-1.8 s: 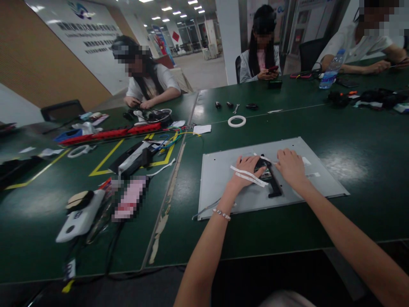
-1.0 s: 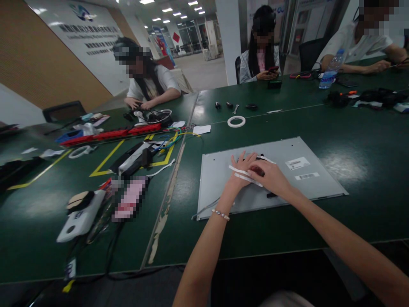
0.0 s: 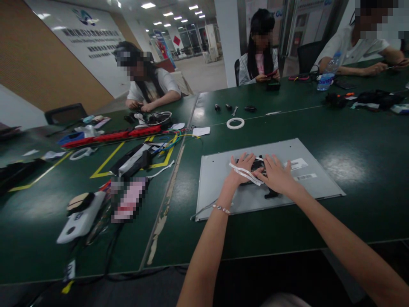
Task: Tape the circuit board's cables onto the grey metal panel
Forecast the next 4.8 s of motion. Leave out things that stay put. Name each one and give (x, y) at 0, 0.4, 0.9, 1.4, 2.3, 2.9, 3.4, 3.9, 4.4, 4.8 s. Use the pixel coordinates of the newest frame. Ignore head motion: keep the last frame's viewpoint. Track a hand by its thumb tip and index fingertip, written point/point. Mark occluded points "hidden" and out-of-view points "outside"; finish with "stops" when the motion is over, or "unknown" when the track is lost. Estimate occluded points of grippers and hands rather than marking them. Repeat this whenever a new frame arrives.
white tape strip: (245, 171) (246, 171) (247, 172) (238, 170) (247, 166) (238, 167) (245, 166) (242, 167) (239, 178) (238, 178)
white tape strip: (247, 177) (247, 176) (248, 177) (241, 176) (213, 184) (215, 193) (214, 192) stops
left hand: (261, 170)/(257, 157) (260, 170)/(257, 157) (260, 170)/(257, 156) (250, 166)/(251, 149) (224, 164)/(226, 158) (232, 191)/(233, 173) (232, 183)/(233, 169) (230, 176)/(233, 168) (231, 173)/(233, 165) (227, 172)/(230, 167)
right hand: (256, 172)/(264, 159) (258, 170)/(264, 160) (260, 169)/(263, 161) (252, 171)/(252, 169) (251, 172)/(248, 165) (245, 178)/(239, 172) (249, 180)/(244, 169) (250, 176)/(244, 171) (247, 181)/(241, 179) (247, 181)/(240, 180)

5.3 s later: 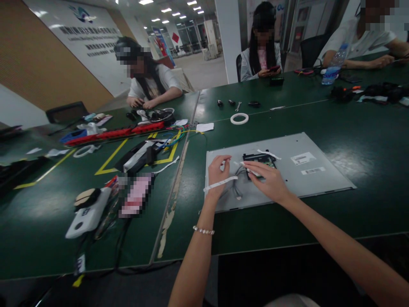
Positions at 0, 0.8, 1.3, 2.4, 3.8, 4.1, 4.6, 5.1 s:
white tape strip: (243, 165) (251, 169) (251, 171) (240, 173) (241, 172) (241, 173) stops
left hand: (228, 161)/(233, 158) (245, 167)/(250, 165) (246, 169)/(248, 172) (234, 168)/(237, 166) (238, 169)/(239, 162) (239, 171)/(238, 160) (240, 172)/(238, 159) (245, 179)/(240, 158)
right hand: (253, 175)/(242, 167) (259, 171)/(254, 168) (256, 175)/(249, 173) (249, 187)/(245, 186) (249, 184)/(245, 185) (243, 203)/(242, 186) (247, 215)/(246, 190) (255, 216)/(251, 196)

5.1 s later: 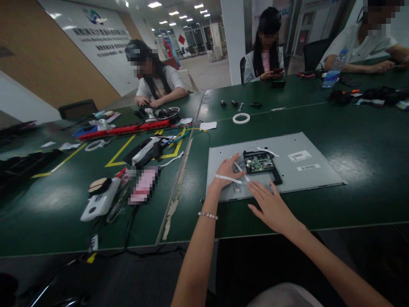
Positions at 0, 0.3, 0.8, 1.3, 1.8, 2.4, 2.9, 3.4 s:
white tape strip: (228, 178) (229, 179) (226, 177) (231, 183) (275, 167) (281, 173) (283, 172) (287, 173)
left hand: (244, 173)/(240, 154) (245, 175)/(242, 156) (243, 167)/(238, 152) (242, 162)/(237, 149) (246, 165)/(247, 154) (274, 186)/(283, 175) (276, 191)/(283, 177) (277, 192)/(284, 179)
right hand: (251, 205)/(248, 188) (257, 202)/(252, 189) (267, 195)/(263, 182) (246, 182)/(243, 179) (285, 165)/(285, 167) (283, 170)/(283, 172) (286, 171)/(288, 168) (291, 173)/(286, 164)

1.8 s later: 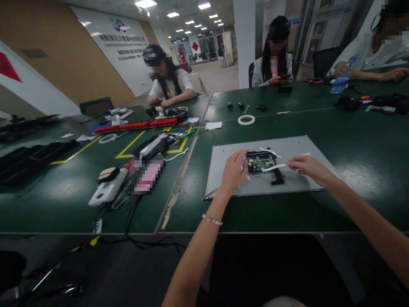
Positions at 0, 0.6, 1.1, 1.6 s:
white tape strip: (276, 167) (282, 173) (284, 172) (287, 172)
left hand: (247, 162)/(249, 151) (274, 184)/(284, 175) (275, 190)/(284, 176) (276, 191)/(284, 178)
right hand: (286, 164)/(287, 167) (284, 170)/(284, 173) (288, 172)/(289, 169) (292, 174)/(287, 165)

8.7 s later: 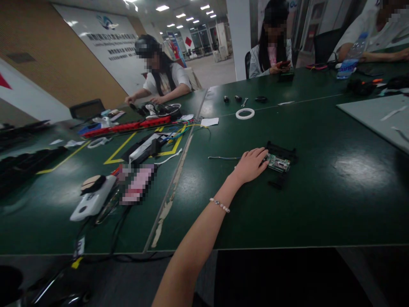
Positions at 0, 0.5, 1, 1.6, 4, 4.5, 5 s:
white tape strip: (401, 134) (401, 134) (361, 110) (242, 169) (246, 171) (245, 171) hidden

